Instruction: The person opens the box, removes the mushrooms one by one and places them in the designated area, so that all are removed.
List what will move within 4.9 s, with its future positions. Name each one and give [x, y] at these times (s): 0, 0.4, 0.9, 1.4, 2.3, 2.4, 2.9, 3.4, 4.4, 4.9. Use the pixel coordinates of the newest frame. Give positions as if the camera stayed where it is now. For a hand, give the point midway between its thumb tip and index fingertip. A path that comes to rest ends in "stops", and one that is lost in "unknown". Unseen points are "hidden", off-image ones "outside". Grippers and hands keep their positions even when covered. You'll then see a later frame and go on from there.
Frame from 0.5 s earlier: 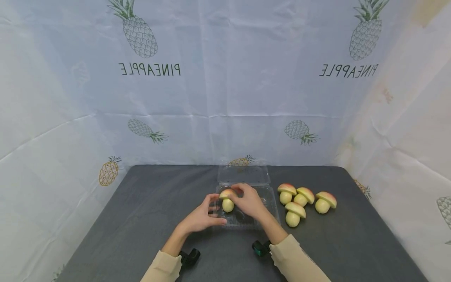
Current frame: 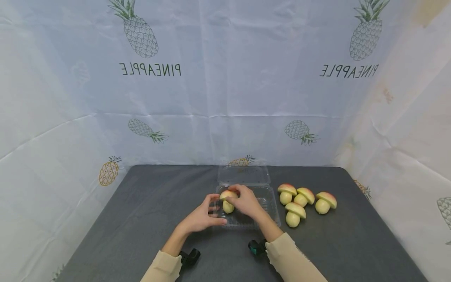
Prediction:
yellow toy mushroom with reddish cap: [228, 201] [228, 203] [229, 201] [235, 201] [251, 207] [254, 206] [267, 208] [278, 209] [306, 208] [315, 212]
right hand: [226, 196] [225, 197] [227, 195] [232, 195] [249, 201] [252, 201] [266, 203] [278, 202] [309, 202] [318, 205]

